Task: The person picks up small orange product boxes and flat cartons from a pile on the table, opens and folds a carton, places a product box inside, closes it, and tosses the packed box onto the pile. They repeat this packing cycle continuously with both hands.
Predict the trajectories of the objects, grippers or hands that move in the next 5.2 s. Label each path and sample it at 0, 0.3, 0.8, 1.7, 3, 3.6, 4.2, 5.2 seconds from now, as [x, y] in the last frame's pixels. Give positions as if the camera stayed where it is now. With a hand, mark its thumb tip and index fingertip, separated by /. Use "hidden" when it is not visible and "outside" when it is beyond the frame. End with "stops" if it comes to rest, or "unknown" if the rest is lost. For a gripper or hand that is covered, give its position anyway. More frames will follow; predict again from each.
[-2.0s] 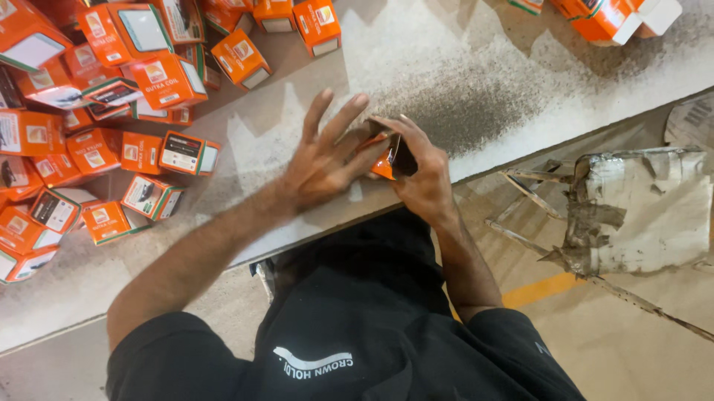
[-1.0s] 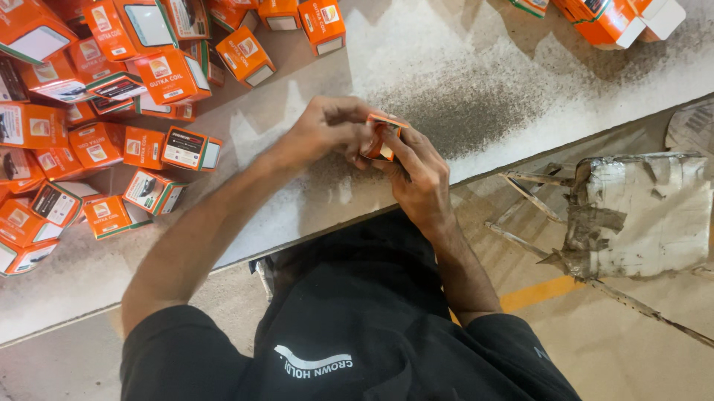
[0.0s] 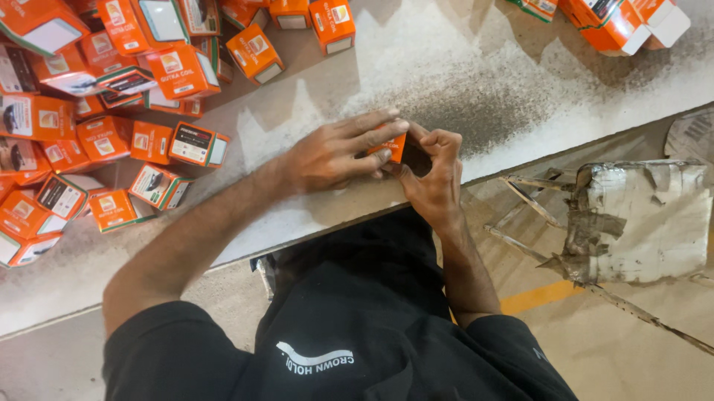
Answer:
small orange carton: [388, 147] [359, 92] hidden hidden hidden hidden hidden hidden
small orange carton: hidden hidden hidden [460, 124] [388, 117] [388, 135] [380, 132] [386, 137]
orange plastic product packet: [535, 8] [535, 8] [535, 8] [523, 28] [384, 120] [394, 134] hidden hidden
left hand: [375, 175]/[375, 156] [342, 118]/[358, 98] [402, 36]/[398, 21] [515, 29]/[535, 10] [382, 153]/[386, 131] [385, 145]/[388, 127] [372, 155]/[387, 126] [383, 158]/[388, 143]
right hand: [386, 159]/[425, 141] [383, 158]/[439, 107] [417, 150]/[458, 94] [435, 149]/[474, 108] [383, 154]/[403, 108] [378, 159]/[387, 115] [389, 155]/[389, 121] [399, 155]/[417, 140]

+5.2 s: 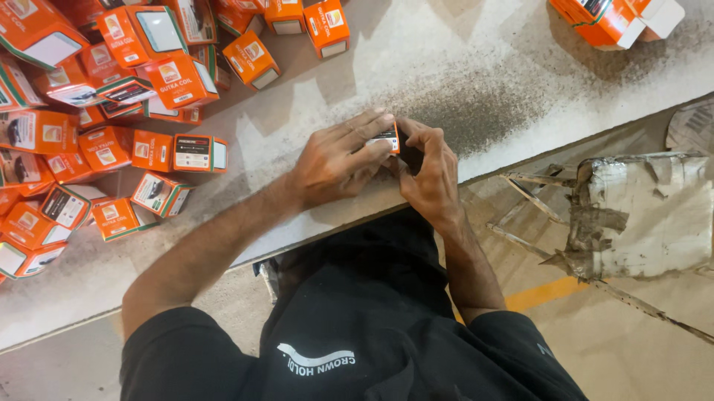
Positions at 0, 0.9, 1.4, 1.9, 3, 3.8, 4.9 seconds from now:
small orange carton: hidden hidden [451, 103] [425, 122] [376, 132] [375, 134] [377, 143]
orange plastic product packet: hidden hidden hidden [457, 7] [378, 137] hidden hidden
right hand: [398, 156]/[415, 140] [382, 150]/[418, 102] [438, 125]/[455, 79] [406, 141]/[430, 104] [371, 157]/[373, 112] [370, 161]/[378, 133] [386, 155]/[406, 133]

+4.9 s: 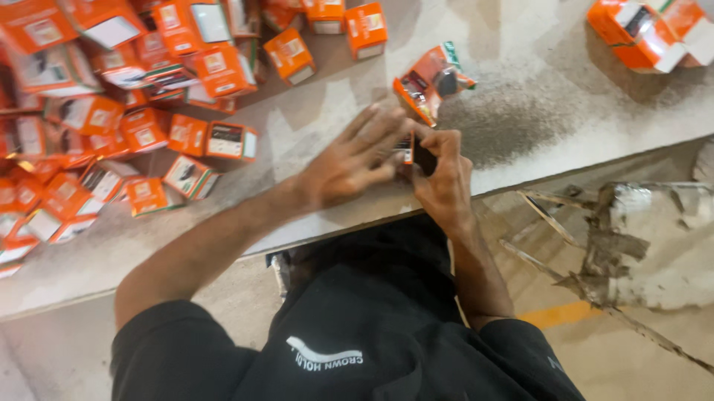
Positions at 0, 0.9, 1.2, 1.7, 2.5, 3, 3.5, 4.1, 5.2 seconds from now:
small orange carton: hidden hidden [486, 141] [439, 144] [410, 131] [406, 138] [405, 140] [410, 145] hidden
orange plastic product packet: [433, 82] [433, 82] [433, 82] [426, 79] [411, 137] hidden hidden hidden hidden
left hand: [386, 170]/[394, 160] outside [451, 167]/[460, 147] [424, 78]/[432, 52] [412, 154]/[414, 134] [406, 139]/[410, 127] [404, 138]/[409, 128] [400, 163]/[407, 152] unknown
right hand: [409, 161]/[432, 141] [401, 161]/[437, 117] [461, 161]/[482, 115] [419, 161]/[451, 126] [400, 162]/[424, 126] [402, 163]/[416, 134] [399, 159]/[412, 138] [404, 158]/[439, 147] [400, 159]/[445, 113]

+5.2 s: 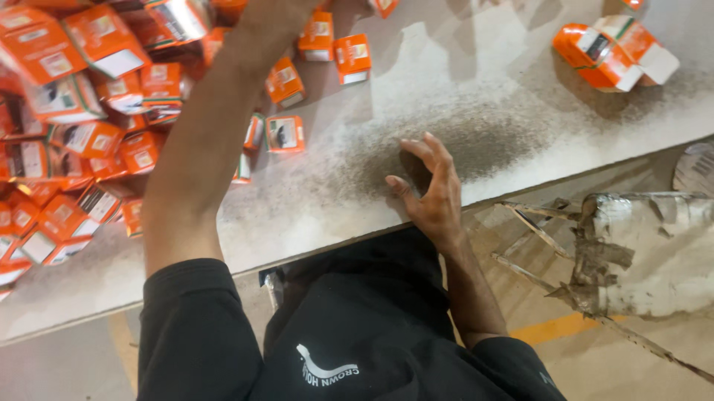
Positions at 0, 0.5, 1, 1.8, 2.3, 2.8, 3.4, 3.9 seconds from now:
small orange carton: hidden [436, 157] [419, 147] [389, 150] [382, 158] [382, 158] [387, 157] [391, 162]
orange plastic product packet: hidden hidden hidden [386, 171] [377, 157] [377, 158] hidden hidden
right hand: [388, 177]/[427, 134] [427, 162]/[439, 132] [409, 166]/[434, 128] [389, 184]/[399, 147] [378, 186]/[397, 144] [379, 183]/[389, 151] [386, 179]/[389, 158] [399, 177]/[417, 155]

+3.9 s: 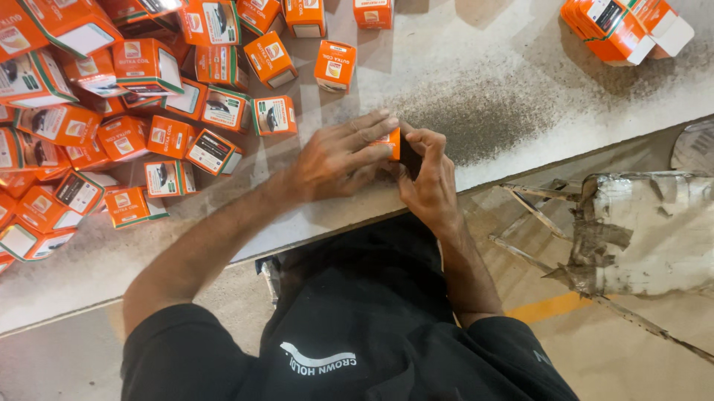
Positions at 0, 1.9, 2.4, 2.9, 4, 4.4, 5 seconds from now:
small orange carton: hidden hidden [435, 123] [407, 129] [378, 127] [376, 127] [374, 137]
orange plastic product packet: hidden hidden hidden outside [384, 134] [376, 129] hidden
left hand: [375, 160]/[385, 146] [439, 22]/outside unknown
right hand: [396, 160]/[415, 137] [404, 127]/[475, 82] [410, 139]/[454, 101] [397, 151]/[412, 115] [372, 159]/[382, 115] [371, 157]/[399, 115] [373, 161]/[378, 132]

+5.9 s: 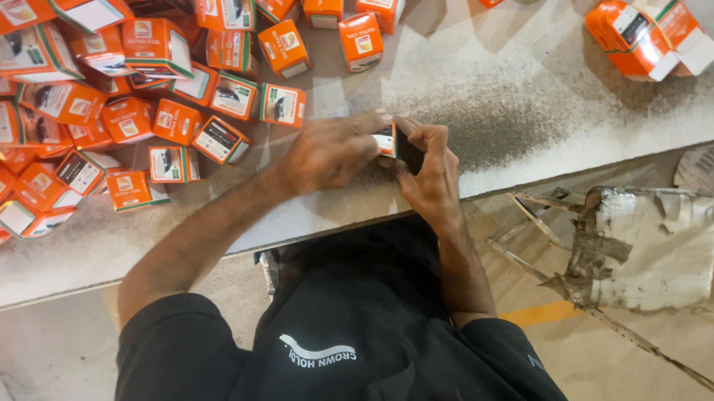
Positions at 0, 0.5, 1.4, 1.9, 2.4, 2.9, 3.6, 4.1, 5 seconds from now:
small orange carton: hidden hidden hidden hidden hidden hidden hidden [397, 66] [425, 118]
orange box with black label: [221, 140] [221, 140] [213, 120] [166, 68] [169, 67] stops
orange box with white picture label: [173, 164] [173, 164] [177, 147] [136, 99] hidden hidden hidden hidden hidden
orange box with white picture label: [282, 106] [282, 106] [249, 83] [212, 31] [215, 30] stops
heap of orange boxes: [132, 85] [132, 85] [75, 97] [56, 46] [93, 5] stops
left hand: [377, 157]/[374, 145] [371, 159]/[375, 149] [229, 150]/[140, 94] [192, 116]/[65, 46] outside outside [422, 51]/outside [390, 41]/[401, 18] [374, 86]/[395, 52]
right hand: [385, 156]/[416, 137] [386, 155]/[414, 121] [248, 121]/[243, 7] [220, 80]/outside [433, 83]/[467, 23] [461, 57]/outside [408, 70]/outside [384, 84]/[404, 35] [410, 143]/[456, 100]

